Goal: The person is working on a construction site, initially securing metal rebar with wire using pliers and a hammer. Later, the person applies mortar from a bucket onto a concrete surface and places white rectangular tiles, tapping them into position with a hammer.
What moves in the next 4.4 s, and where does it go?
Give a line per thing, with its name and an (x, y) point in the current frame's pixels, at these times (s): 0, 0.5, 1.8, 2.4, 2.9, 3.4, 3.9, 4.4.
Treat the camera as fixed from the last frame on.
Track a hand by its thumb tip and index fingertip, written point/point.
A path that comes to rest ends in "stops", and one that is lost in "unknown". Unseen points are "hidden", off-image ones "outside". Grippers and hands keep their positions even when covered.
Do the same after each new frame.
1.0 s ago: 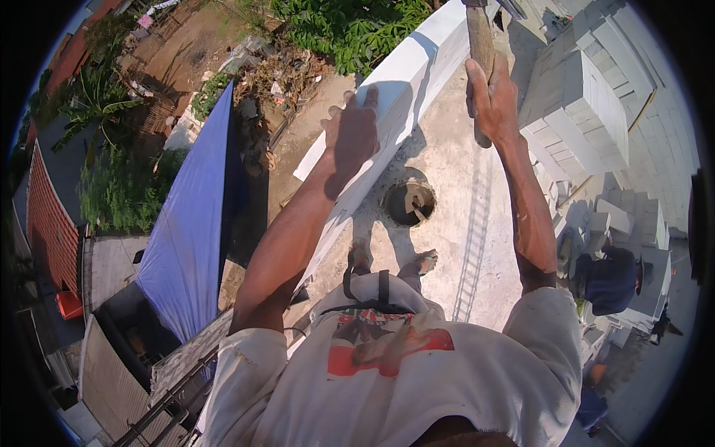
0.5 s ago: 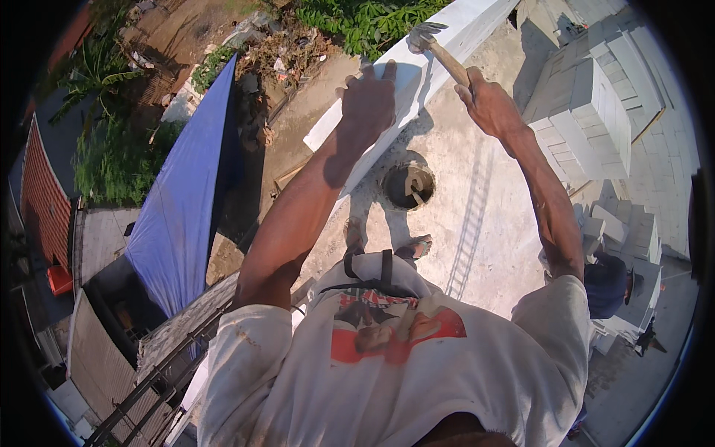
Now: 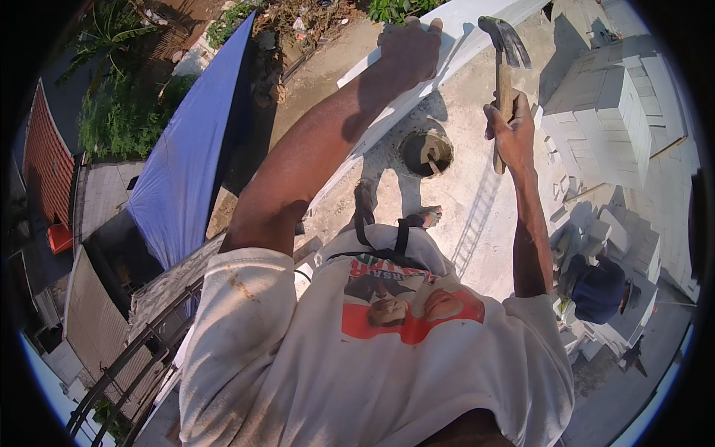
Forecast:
claw hammer with wooden handle: (504, 87) (347, 200) (519, 84) (464, 10) (474, 9) stops
left hand: (423, 64)/(431, 30) (429, 56)/(425, 54) (469, 95)/(473, 52) (393, 262)/(384, 266) (401, 282)/(403, 287) (381, 315)/(382, 313) (425, 244)/(423, 242) (479, 219)/(483, 206)
right hand: (486, 103)/(491, 98) (357, 212)/(360, 193) (509, 91)/(512, 74) outside (465, 214)/(467, 201) (450, 271)/(464, 259) (497, 252)/(495, 248) (490, 292)/(492, 284)

